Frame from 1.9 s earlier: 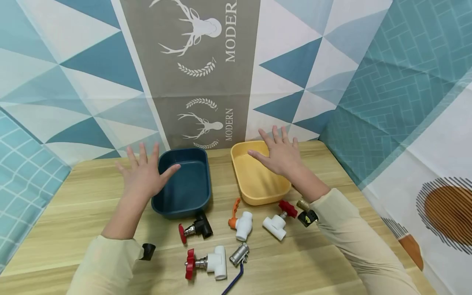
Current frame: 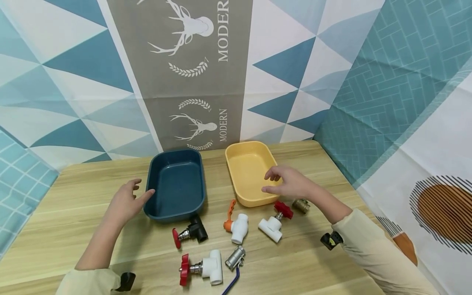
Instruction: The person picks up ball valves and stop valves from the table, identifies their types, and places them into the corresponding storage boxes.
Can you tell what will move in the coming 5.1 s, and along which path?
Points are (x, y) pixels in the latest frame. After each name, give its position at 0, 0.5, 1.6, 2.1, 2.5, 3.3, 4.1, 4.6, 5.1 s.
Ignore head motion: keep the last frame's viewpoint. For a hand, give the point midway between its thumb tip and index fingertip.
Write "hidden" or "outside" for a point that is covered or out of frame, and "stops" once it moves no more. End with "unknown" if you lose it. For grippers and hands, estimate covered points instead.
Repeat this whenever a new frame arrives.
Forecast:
left hand: (140, 186) (140, 189) (141, 193) (143, 193) stops
right hand: (261, 187) (260, 204) (266, 225) (270, 226) (271, 225) (270, 225) (268, 229) stops

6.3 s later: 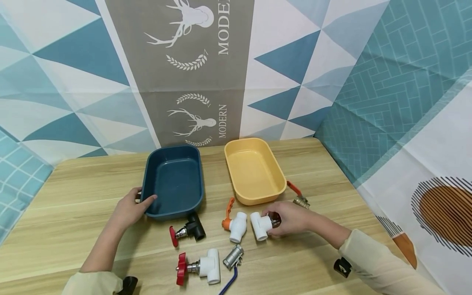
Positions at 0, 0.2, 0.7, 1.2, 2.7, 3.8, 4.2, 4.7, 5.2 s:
small white stop valve with red handwheel: (265, 223) (264, 223) (260, 221) (253, 218) (229, 205) (212, 197) (208, 194) (201, 192) (193, 190)
right hand: (262, 229) (260, 228) (255, 226) (248, 224) (224, 210) (208, 201) (202, 198) (196, 195) (188, 193)

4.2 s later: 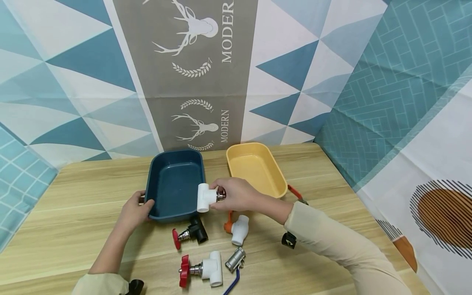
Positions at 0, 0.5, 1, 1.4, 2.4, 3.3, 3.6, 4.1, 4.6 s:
small white stop valve with red handwheel: (211, 196) (205, 193) (197, 192) (192, 191) (185, 190) (180, 190) stops
right hand: (206, 200) (199, 197) (191, 195) (188, 193) (180, 193) (175, 193) stops

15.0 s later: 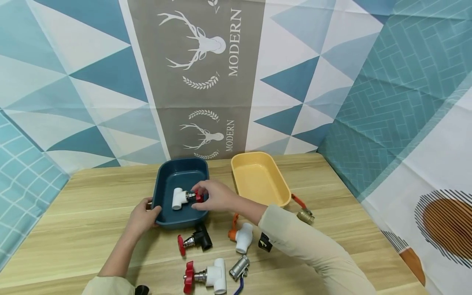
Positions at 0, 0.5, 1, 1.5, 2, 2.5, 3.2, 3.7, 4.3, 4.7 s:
right hand: (187, 200) (191, 204) (194, 213) (197, 227) (198, 240) (196, 252) (198, 268) (200, 278) (201, 285) (202, 287)

